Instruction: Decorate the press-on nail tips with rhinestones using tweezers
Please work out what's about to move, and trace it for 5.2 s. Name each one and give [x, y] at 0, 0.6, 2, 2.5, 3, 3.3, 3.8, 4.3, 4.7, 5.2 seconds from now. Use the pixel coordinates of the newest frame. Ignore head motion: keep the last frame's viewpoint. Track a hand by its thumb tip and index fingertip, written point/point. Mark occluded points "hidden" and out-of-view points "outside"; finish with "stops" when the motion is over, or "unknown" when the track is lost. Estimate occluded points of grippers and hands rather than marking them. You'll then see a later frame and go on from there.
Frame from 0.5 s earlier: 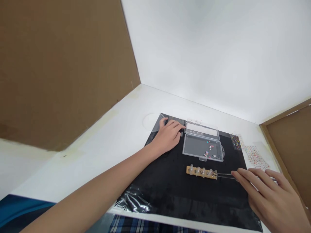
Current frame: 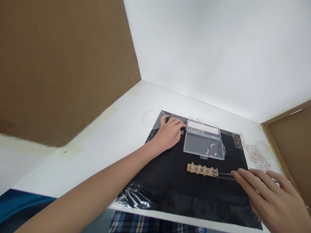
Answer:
curved metal tweezers: [232, 177] [231, 176] [233, 180] [232, 179] [232, 180] [233, 180] [244, 168] [238, 165] stops
right hand: [249, 188]/[231, 175] [248, 186]/[231, 174] [248, 192]/[240, 177] [250, 187]/[235, 177] [250, 192]/[232, 183] [255, 196]/[233, 187] [256, 178]/[245, 165] [244, 171]/[238, 169] [242, 169]/[238, 169] [246, 171]/[240, 170]

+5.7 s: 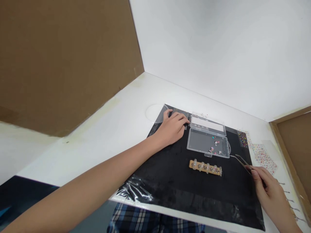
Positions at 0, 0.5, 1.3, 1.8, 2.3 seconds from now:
curved metal tweezers: [245, 165] [245, 165] [251, 149] [244, 137] [235, 137]
left hand: [182, 123]/[188, 125] [182, 123]/[188, 125] [181, 123]/[188, 124] [178, 116]/[186, 110] [163, 98]/[160, 91]
right hand: [252, 172]/[244, 169] [251, 173]/[244, 170] [249, 152]/[247, 146] [245, 140]/[243, 138] [245, 139]/[252, 132]

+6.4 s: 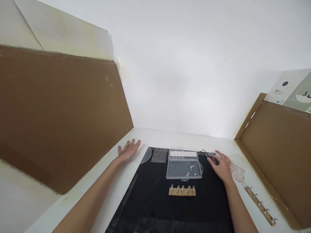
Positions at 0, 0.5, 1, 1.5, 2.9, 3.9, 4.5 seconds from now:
curved metal tweezers: [210, 157] [212, 154] [206, 158] [187, 157] [204, 152] [197, 151] [198, 151]
left hand: [141, 142]/[139, 140] [141, 146]/[146, 141] [165, 164]/[166, 167] [166, 165]/[159, 174] [167, 169]/[168, 157] [167, 166]/[167, 152] [168, 164]/[164, 154]
right hand: [208, 158]/[212, 155] [213, 156]/[213, 156] [205, 157]/[202, 154] [189, 157]/[180, 155] [204, 153]/[205, 157] [197, 153]/[198, 153] [197, 154]/[199, 153]

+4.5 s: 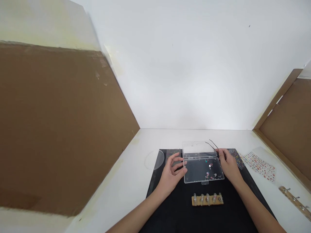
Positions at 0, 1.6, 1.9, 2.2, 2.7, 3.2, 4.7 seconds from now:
curved metal tweezers: [215, 148] [216, 148] [216, 149] [216, 149] [215, 149] [218, 147] [221, 147]
left hand: [186, 168]/[179, 155] [185, 167]/[188, 164] [192, 174]/[191, 162] [186, 168]/[189, 167] [188, 169]/[185, 174] [183, 164]/[181, 154] [187, 145]/[186, 142]

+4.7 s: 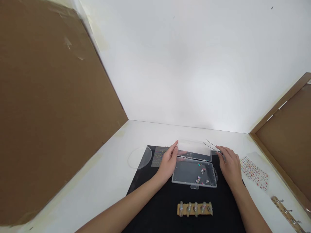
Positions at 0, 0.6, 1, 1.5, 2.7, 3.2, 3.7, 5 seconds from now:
curved metal tweezers: [217, 150] [217, 149] [218, 149] [211, 150] [210, 156] [213, 156] [218, 160] [217, 177]
left hand: [179, 145]/[178, 140] [179, 145]/[178, 140] [178, 145]/[178, 140] [179, 145]/[179, 140] [181, 151]/[182, 142] [181, 152]/[183, 145] [181, 151]/[183, 144] [183, 152]/[185, 146]
right hand: [218, 152]/[215, 147] [218, 152]/[215, 147] [219, 152]/[216, 146] [214, 154]/[211, 148] [214, 158]/[207, 152] [215, 156]/[208, 158] [219, 157]/[212, 164] [230, 175]/[217, 173]

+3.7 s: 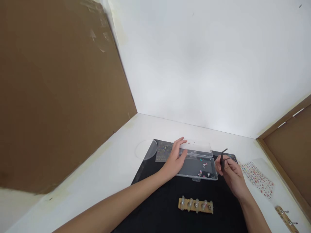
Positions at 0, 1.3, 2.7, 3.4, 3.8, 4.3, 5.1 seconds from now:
curved metal tweezers: [223, 161] [220, 178] [219, 187] [221, 183] [230, 185] [208, 176] [205, 174]
right hand: [224, 159]/[216, 164] [234, 178]/[221, 174] [225, 189]/[213, 192] [230, 181]/[219, 181] [238, 184]/[227, 183] [209, 180]/[200, 184] [205, 177]/[200, 181]

